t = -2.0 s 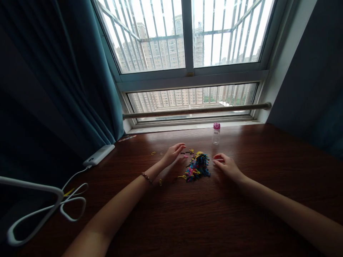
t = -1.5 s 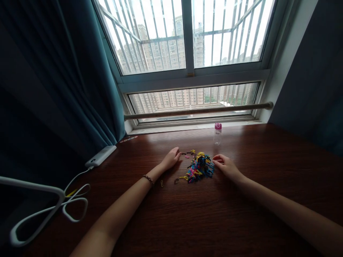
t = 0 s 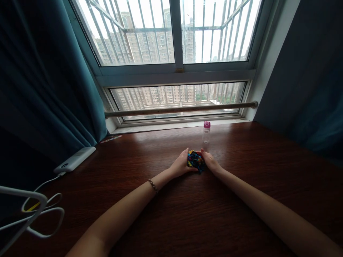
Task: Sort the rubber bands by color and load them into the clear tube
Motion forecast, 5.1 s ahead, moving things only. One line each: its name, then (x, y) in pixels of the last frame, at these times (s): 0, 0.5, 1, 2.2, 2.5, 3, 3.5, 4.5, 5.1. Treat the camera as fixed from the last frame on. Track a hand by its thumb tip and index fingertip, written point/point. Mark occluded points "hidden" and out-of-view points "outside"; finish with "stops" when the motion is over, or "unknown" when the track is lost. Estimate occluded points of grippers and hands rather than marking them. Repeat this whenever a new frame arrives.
pile of multicolored rubber bands: (196, 161) (190, 161) (191, 161) (189, 160) (188, 158) (187, 157) (187, 157) (190, 157) (187, 158)
left hand: (197, 172)/(191, 149) (187, 172)/(183, 152) (186, 171)/(184, 152) (186, 171)/(186, 154) (186, 169)/(185, 154) (184, 164)/(180, 153) (182, 161)/(183, 156) (181, 161)/(183, 161) (177, 157)/(177, 157)
right hand: (202, 149)/(195, 153) (199, 154)/(195, 151) (204, 152)/(200, 150) (191, 169)/(191, 149) (190, 169)/(190, 149) (190, 164)/(191, 148) (192, 159)/(189, 153) (196, 153)/(197, 150) (195, 155)/(194, 154)

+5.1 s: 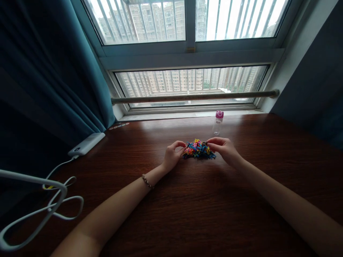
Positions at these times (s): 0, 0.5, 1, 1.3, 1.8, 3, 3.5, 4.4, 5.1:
left hand: (186, 148)/(187, 147) (192, 171)/(194, 171) (185, 158)/(185, 156) (185, 158)/(185, 157) (182, 153)/(184, 152) (190, 168)/(193, 167) (187, 161)/(190, 158) (186, 156)/(186, 156) (189, 163)/(191, 162)
right hand: (207, 147)/(205, 146) (207, 160)/(204, 161) (209, 159)/(202, 153) (211, 158)/(205, 156) (208, 163)/(200, 159) (208, 162)/(201, 160) (209, 158)/(208, 157) (206, 164)/(203, 163) (205, 169)/(201, 166)

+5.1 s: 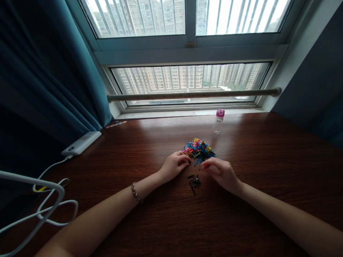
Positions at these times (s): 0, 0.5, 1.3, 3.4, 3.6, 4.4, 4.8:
left hand: (189, 164)/(191, 162) (188, 159)/(187, 160) (197, 177)/(196, 171) outside (199, 166)/(208, 161) (190, 147)/(191, 143) (185, 142)/(186, 140)
right hand: (206, 170)/(202, 167) (209, 163)/(204, 162) (203, 179)/(199, 174) (206, 153)/(200, 147) (207, 149)/(202, 148) (212, 143)/(208, 141) (211, 143)/(208, 144)

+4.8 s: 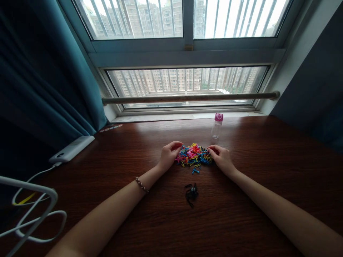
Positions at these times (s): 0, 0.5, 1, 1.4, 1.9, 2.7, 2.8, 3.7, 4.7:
left hand: (182, 148)/(183, 145) (186, 155)/(185, 154) (184, 152)/(186, 153) (181, 152)/(186, 152) (185, 155)/(186, 156) (185, 150)/(184, 150) (185, 151)/(184, 150) (183, 149)/(184, 148) (186, 154)/(186, 153)
right hand: (209, 149)/(206, 150) (209, 148)/(209, 147) (210, 149)/(209, 146) (210, 149)/(209, 146) (210, 149)/(210, 145) (210, 150)/(208, 145) (210, 150)/(208, 145) (197, 174)/(191, 173) (207, 154)/(203, 154)

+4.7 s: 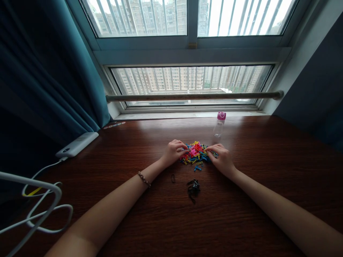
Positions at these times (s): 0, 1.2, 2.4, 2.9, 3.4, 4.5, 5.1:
left hand: (188, 151)/(188, 150) (181, 149)/(188, 149) (185, 145)/(186, 145) (191, 151)/(192, 151) (193, 156)/(194, 159) (188, 153)/(190, 153) (188, 153)/(190, 152)
right hand: (209, 152)/(205, 151) (212, 149)/(208, 147) (191, 186)/(192, 188) (211, 153)/(212, 154) (215, 151)/(214, 152) (214, 152)/(215, 152) (214, 148)/(216, 147)

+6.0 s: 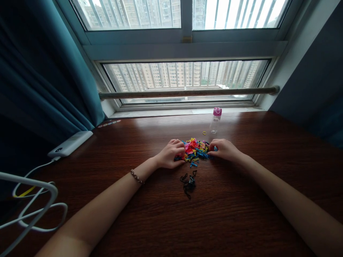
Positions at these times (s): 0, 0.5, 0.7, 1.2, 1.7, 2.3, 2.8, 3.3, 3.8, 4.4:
left hand: (185, 162)/(183, 158) (182, 146)/(181, 148) (181, 144)/(182, 147) (179, 140)/(182, 142) (184, 150)/(184, 149) (186, 165)/(189, 165) (184, 161)/(191, 158) (184, 160)/(183, 157) (180, 154)/(181, 155) (176, 150)/(179, 151)
right hand: (209, 153)/(211, 152) (209, 147)/(210, 148) (209, 145)/(211, 147) (204, 156)/(204, 152) (208, 140)/(207, 143) (207, 148)/(209, 148) (208, 147)/(210, 147) (209, 145)/(210, 146) (208, 144)/(210, 143) (201, 157)/(200, 157)

